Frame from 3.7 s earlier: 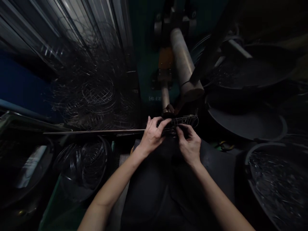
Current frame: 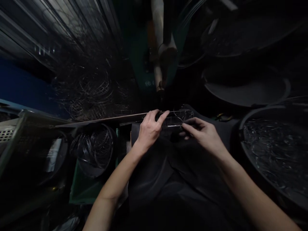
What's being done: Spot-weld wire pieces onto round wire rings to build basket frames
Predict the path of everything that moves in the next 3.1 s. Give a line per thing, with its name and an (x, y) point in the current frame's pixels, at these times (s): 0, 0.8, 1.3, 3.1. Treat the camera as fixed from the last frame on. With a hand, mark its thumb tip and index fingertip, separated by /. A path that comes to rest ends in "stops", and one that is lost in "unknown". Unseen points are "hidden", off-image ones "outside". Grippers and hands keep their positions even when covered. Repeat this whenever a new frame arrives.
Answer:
round wire basket frame: (172, 118) (171, 113) (169, 112) (173, 101)
small bent wire piece: hidden (175, 114) (173, 110) (174, 101)
left hand: (157, 121)/(167, 109) (162, 118)/(169, 107) (157, 116)/(166, 106) (161, 109)/(168, 97)

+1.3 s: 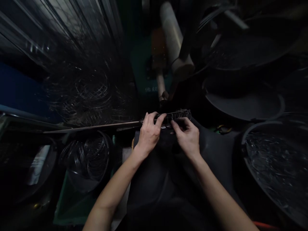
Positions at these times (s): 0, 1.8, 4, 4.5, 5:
round wire basket frame: (168, 119) (172, 109) (169, 133) (169, 133) (172, 134)
small bent wire piece: (172, 118) (173, 108) hidden hidden hidden
left hand: (156, 123)/(165, 113) (160, 116)/(167, 104) (158, 138)/(162, 120) (154, 138)/(162, 120) (162, 142)/(165, 122)
right hand: (172, 118)/(172, 119) (174, 113)/(175, 113) unknown

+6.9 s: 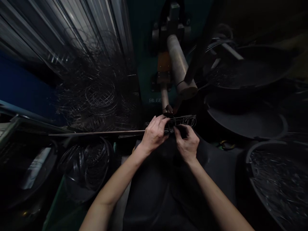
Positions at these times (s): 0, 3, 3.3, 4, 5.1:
round wire basket frame: (173, 123) (178, 144) (177, 141) (175, 140) (174, 122)
small bent wire piece: hidden hidden (202, 160) (178, 138) (174, 123)
left hand: (166, 131)/(170, 119) (164, 149)/(166, 133) (167, 144)/(168, 129) (163, 147)/(171, 128) (162, 128)/(170, 118)

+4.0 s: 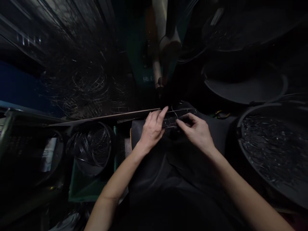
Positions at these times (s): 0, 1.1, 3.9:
round wire basket frame: (172, 118) (171, 101) (170, 125)
small bent wire piece: (175, 116) (171, 101) hidden
left hand: (161, 126)/(167, 107) (159, 109)/(166, 97) (159, 129)/(165, 116)
right hand: (177, 120)/(178, 121) (172, 107)/(172, 106) (190, 136)/(189, 130)

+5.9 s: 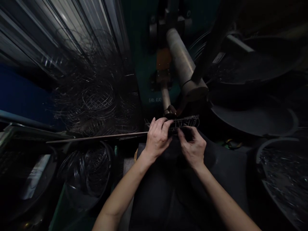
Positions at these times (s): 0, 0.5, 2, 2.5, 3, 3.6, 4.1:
round wire basket frame: (175, 124) (176, 120) (183, 154) (177, 152) (175, 140) (173, 131) (175, 126)
small bent wire piece: hidden hidden hidden hidden (187, 143) (176, 129) (177, 124)
left hand: (169, 133)/(172, 121) (171, 130)/(173, 117) (167, 157)/(168, 138) (159, 152)/(171, 137) (159, 143)/(171, 129) (160, 136)/(169, 123) (160, 132)/(171, 120)

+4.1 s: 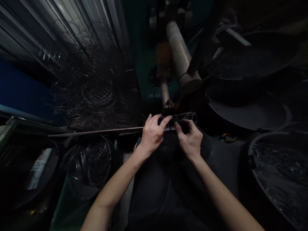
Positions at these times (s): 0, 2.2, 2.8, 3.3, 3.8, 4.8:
round wire basket frame: (173, 122) (180, 150) (157, 139) (171, 128) (170, 124) (174, 115)
small bent wire piece: hidden hidden hidden (176, 126) (172, 122) (175, 114)
left hand: (159, 128)/(170, 116) (169, 156)/(169, 141) (149, 144)/(150, 129) (165, 133)/(166, 121) (165, 132)/(166, 119) (168, 123)/(168, 110)

